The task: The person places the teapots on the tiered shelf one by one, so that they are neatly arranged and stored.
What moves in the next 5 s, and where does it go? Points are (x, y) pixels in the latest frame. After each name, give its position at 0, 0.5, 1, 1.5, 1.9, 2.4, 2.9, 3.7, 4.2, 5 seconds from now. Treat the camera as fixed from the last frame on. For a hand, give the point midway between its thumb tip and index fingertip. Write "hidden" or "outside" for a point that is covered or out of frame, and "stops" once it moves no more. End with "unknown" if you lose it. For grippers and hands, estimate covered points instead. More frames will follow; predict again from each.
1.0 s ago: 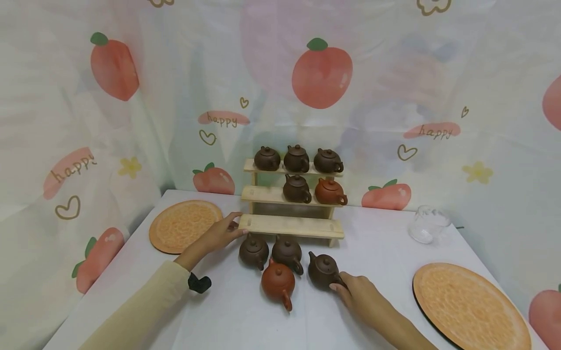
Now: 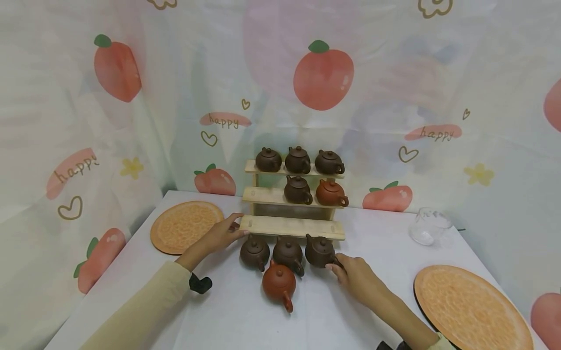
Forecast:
dark brown clay teapot: (320, 252) (302, 230) (278, 210) (268, 191) stops
round dark brown clay teapot: (288, 254) (288, 254) (288, 254) (288, 254) (288, 254) (288, 254) (288, 254) (288, 254) (289, 254) (311, 266)
right hand: (340, 268) (322, 247) (297, 226) (285, 207) (283, 202) (282, 201) (288, 210) (314, 273) (310, 270) (335, 281)

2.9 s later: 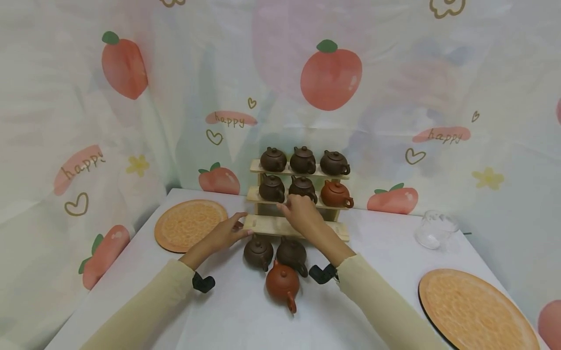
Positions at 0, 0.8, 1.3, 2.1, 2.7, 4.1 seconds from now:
round dark brown clay teapot: (291, 254) (291, 254) (293, 254) (316, 267) (324, 265) (339, 225)
right hand: (293, 210) (318, 275) (314, 271) (340, 283) (347, 281) (360, 242)

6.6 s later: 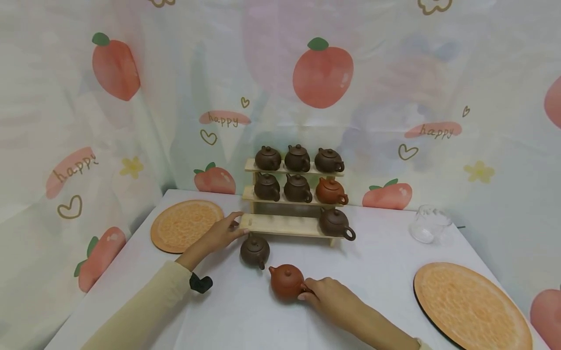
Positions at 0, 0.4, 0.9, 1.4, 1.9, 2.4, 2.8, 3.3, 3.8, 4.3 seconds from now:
red clay teapot: (287, 282) (299, 274) (299, 271) (299, 264) (299, 241) (298, 226) (297, 221) stops
right hand: (312, 298) (323, 290) (322, 285) (321, 280) (321, 258) (317, 243) (316, 238) stops

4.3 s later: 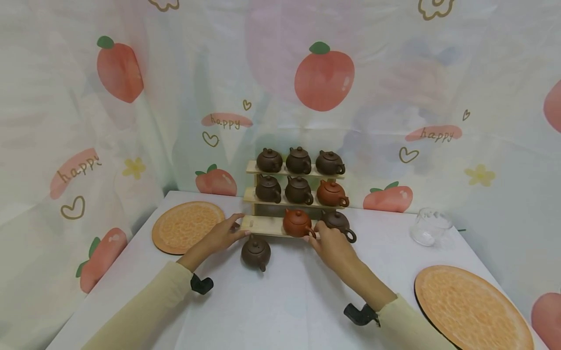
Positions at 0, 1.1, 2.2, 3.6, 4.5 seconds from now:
dark brown clay teapot: (256, 253) (257, 253) (270, 258) (264, 224) (264, 222)
right hand: (320, 236) (278, 265) (292, 271) (281, 237) (280, 234)

